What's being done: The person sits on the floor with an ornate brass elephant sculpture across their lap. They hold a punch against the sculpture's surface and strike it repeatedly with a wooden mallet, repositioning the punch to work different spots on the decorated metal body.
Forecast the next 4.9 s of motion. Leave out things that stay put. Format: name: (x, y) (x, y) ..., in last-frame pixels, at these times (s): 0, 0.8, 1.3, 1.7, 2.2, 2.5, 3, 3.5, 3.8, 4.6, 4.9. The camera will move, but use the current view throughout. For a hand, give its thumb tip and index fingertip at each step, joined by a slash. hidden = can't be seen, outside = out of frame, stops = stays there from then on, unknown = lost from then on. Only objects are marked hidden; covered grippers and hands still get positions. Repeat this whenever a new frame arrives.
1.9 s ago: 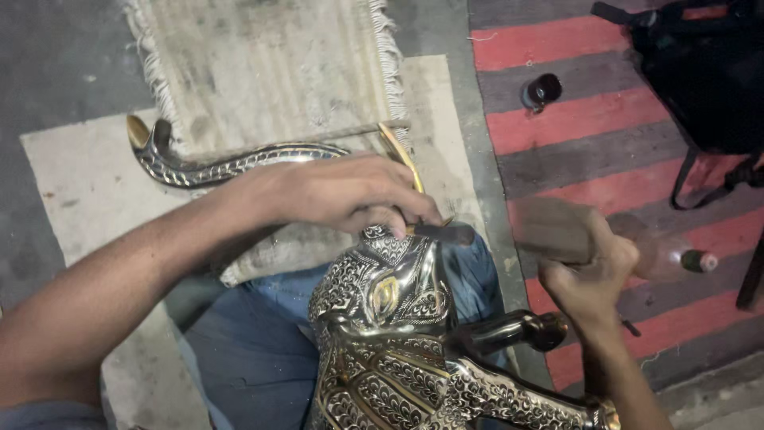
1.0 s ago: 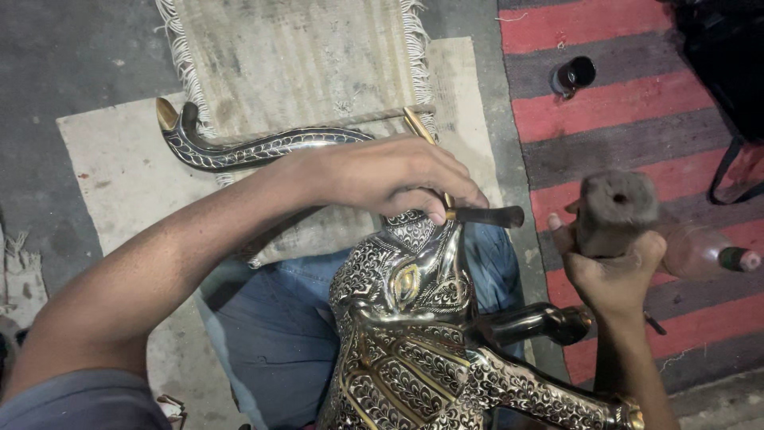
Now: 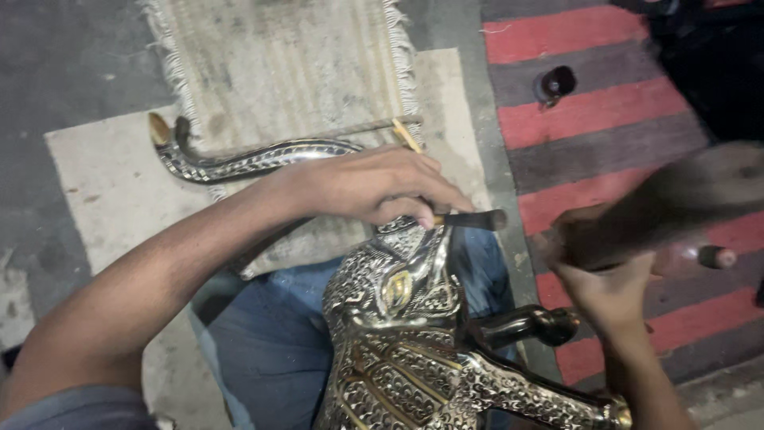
ornate brass elephant sculpture: (400, 332) (400, 332) (400, 332) (400, 332) (400, 332) (407, 377) outside outside outside outside outside
dark metal punch: (472, 220) (467, 229) (466, 225) (435, 218) (239, 144) (277, 214) outside outside outside outside outside
wooden mallet: (657, 213) (566, 240) (576, 225) (523, 235) (731, 380) outside outside outside outside outside outside
left hand: (431, 226)/(469, 207) (424, 220)/(464, 214) (425, 235)/(461, 213) (421, 227)/(453, 221) (211, 182)/(246, 137) (245, 244)/(231, 235) outside outside outside outside outside
right hand: (554, 241)/(569, 224) (559, 250)/(565, 219) (556, 243)/(576, 229) (540, 245)/(546, 209) (635, 384)/(644, 372) outside outside outside outside outside (722, 366)/(684, 315)

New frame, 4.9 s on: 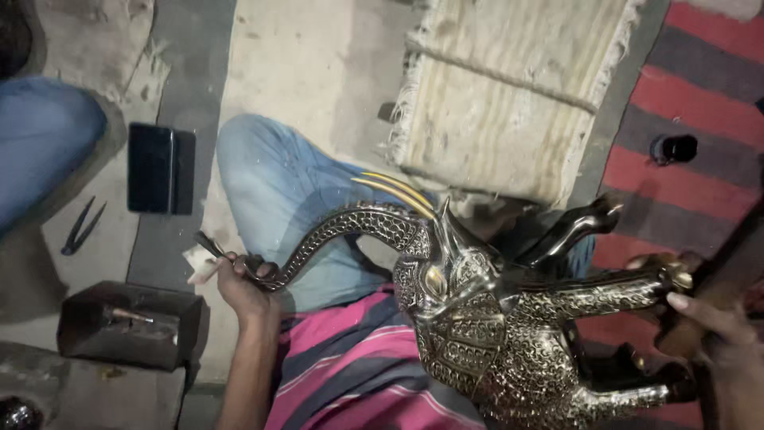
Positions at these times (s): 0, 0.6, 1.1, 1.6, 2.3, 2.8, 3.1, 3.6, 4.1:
ornate brass elephant sculpture: (463, 311) (469, 304) (503, 300) (511, 303) (507, 295) stops
dark metal punch: (215, 250) (204, 241) (234, 187) (351, 242) (524, 195) (517, 193) stops
wooden mallet: (725, 281) (725, 284) (732, 333) (713, 340) (715, 226) (631, 179) (619, 177) (611, 192) (616, 189)
left hand: (215, 254)/(232, 256) (212, 248)/(231, 251) (247, 204)/(264, 205) (345, 243)/(353, 227) (512, 218)/(520, 186) (502, 217)/(515, 179) (500, 214)/(513, 181) (508, 210)/(520, 178) (499, 206)/(510, 180)
right hand: (675, 298)/(667, 270) (664, 290)/(692, 268) (685, 315)/(704, 307) (641, 338)/(668, 317) (664, 275)/(716, 250) (660, 220)/(691, 171) (643, 215)/(657, 190) (662, 239)/(667, 201) (645, 241)/(665, 212)

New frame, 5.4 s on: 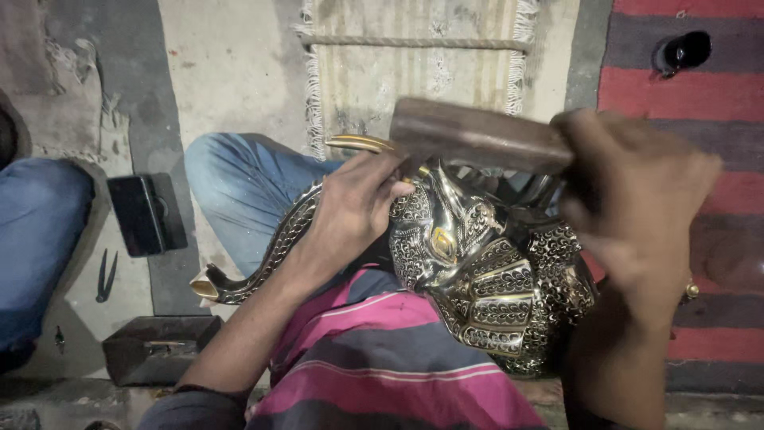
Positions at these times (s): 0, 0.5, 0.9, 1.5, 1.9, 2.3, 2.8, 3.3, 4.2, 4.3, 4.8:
ornate brass elephant sculpture: (473, 264) (473, 264) (473, 264) (473, 264) (473, 264) (473, 264) (473, 264) (473, 264) (483, 263) (483, 264) (485, 240)
dark metal punch: (407, 167) (372, 184) (359, 210) hidden hidden hidden hidden hidden (102, 285) (107, 263) (106, 186)
wooden mallet: (501, 141) (487, 131) (425, 151) (412, 156) (417, 152) (419, 144) (424, 140) (426, 138) (634, 308) (656, 306) (654, 256)
left hand: (408, 186)/(405, 153) (392, 195)/(385, 178) (382, 195)/(386, 192) (376, 192)/(378, 182) (373, 193)/(380, 176) (374, 188)/(385, 176) (375, 185)/(384, 179) (380, 187)/(383, 181) (161, 260)/(153, 260) (153, 254)/(152, 257) (144, 194)/(153, 194)
right hand: (579, 177)/(561, 135) (528, 171)/(529, 117) (508, 168)/(487, 101) (486, 158)/(498, 131) (499, 146)/(523, 144) (505, 148)/(517, 135) (482, 150)/(512, 130) (507, 147)/(519, 138) (547, 326)/(570, 268) (544, 329)/(562, 276) (526, 327)/(556, 263)

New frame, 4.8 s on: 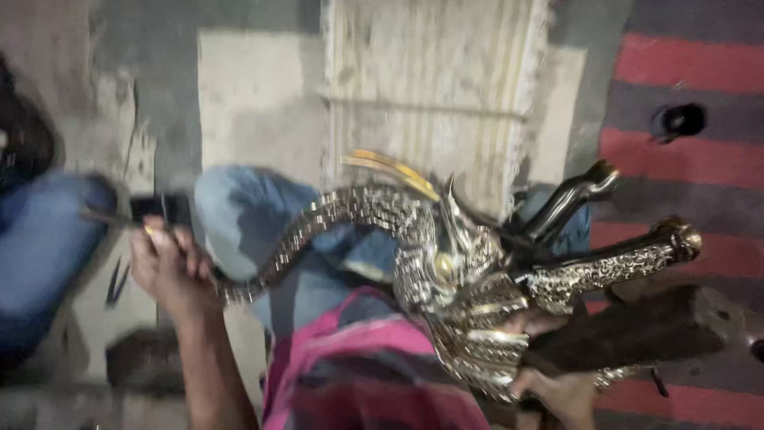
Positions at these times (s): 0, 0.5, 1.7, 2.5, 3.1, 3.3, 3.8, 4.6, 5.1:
ornate brass elephant sculpture: (470, 294) (470, 296) (463, 320) (470, 307) stops
dark metal punch: (119, 221) (223, 196) (360, 88) (447, 174) (457, 180) (457, 185) stops
wooden mallet: (627, 333) (595, 333) outside (671, 308) (580, 187) (545, 169) (552, 161) (579, 149) (533, 178)
left hand: (153, 229)/(161, 229) (236, 201)/(238, 194) (347, 126)/(343, 101) (436, 203)/(430, 174) (440, 207)/(446, 169) (443, 209)/(449, 176) (441, 210)/(445, 190) (440, 208)/(444, 199) (445, 209)/(452, 183)
right hand: (501, 388)/(535, 327) (472, 367)/(499, 325) (464, 394)/(518, 388) (577, 325)/(606, 315) (623, 269)/(653, 188) (611, 236)/(635, 160) (589, 245)/(592, 152) (602, 207)/(606, 164) (595, 256)/(597, 182)

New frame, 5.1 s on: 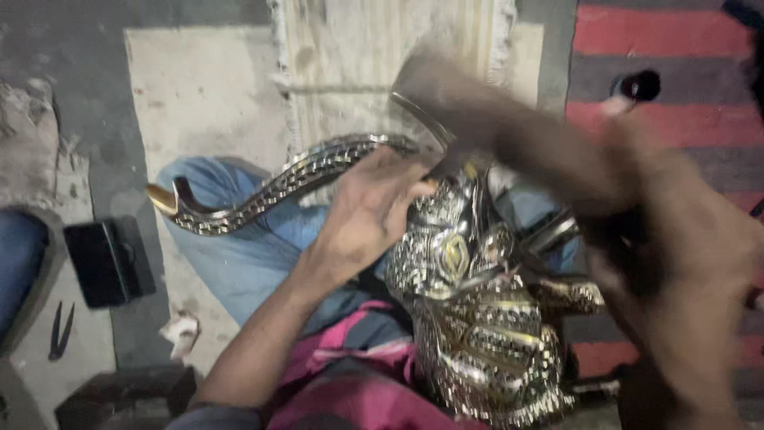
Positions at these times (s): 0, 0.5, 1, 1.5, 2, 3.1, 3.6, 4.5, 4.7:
dark metal punch: (444, 165) (439, 159) (448, 172) (446, 170) (477, 191) (479, 197) (482, 199) (481, 193) (479, 199)
wooden mallet: (525, 141) (529, 134) (552, 162) (547, 178) (616, 207) (642, 228) (597, 199) (596, 198) (641, 222)
left hand: (434, 187)/(438, 158) (427, 189)/(427, 153) (423, 198)/(436, 165) (429, 196)/(442, 162) (436, 200)/(458, 181) (421, 189)/(468, 180) (420, 188)/(473, 181) (436, 203)/(467, 177) (434, 198)/(470, 180)
right hand: (598, 215)/(597, 134) (589, 206)/(619, 149) (586, 217)/(624, 131) (603, 251)/(617, 187) (566, 249)/(594, 224) (588, 236)/(602, 235) (581, 231)/(594, 213) (591, 237)/(614, 230) (583, 236)/(607, 209)

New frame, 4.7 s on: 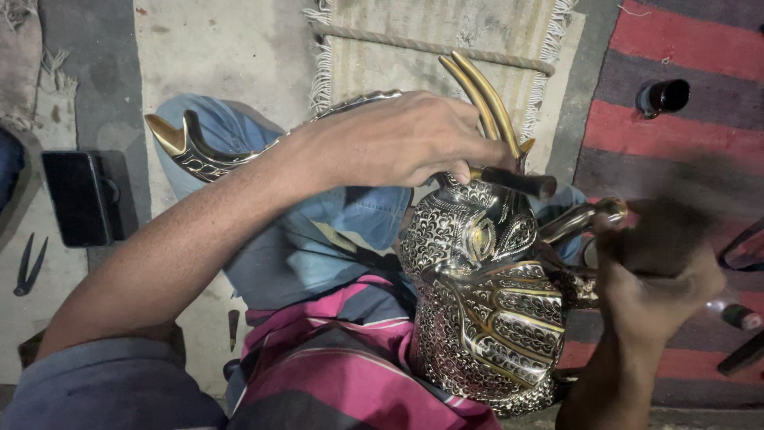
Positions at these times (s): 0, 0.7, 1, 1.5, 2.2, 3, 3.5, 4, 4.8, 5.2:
dark metal punch: (516, 182) (476, 73) (411, 126) (376, 161) hidden hidden hidden hidden hidden hidden
wooden mallet: (668, 227) (630, 220) (608, 184) (448, 108) (446, 144) (392, 155) (433, 141) (424, 152) (440, 124) (407, 148)
left hand: (467, 175)/(510, 160) (451, 130)/(463, 96) (431, 151)/(424, 117) (411, 160)/(403, 145) (410, 166)/(412, 158) (411, 169)/(416, 162) (408, 168)/(416, 157) (410, 166)/(416, 161) (408, 153)/(397, 136) (406, 158)/(410, 147)
right hand: (606, 234)/(635, 210) (576, 234)/(598, 215) (545, 224)/(575, 195) (557, 177)/(583, 101) (551, 176)/(478, 112) (533, 181)/(490, 114) (518, 147)/(485, 60) (559, 194)/(515, 112) (615, 154)/(532, 85) (518, 155)/(434, 80)

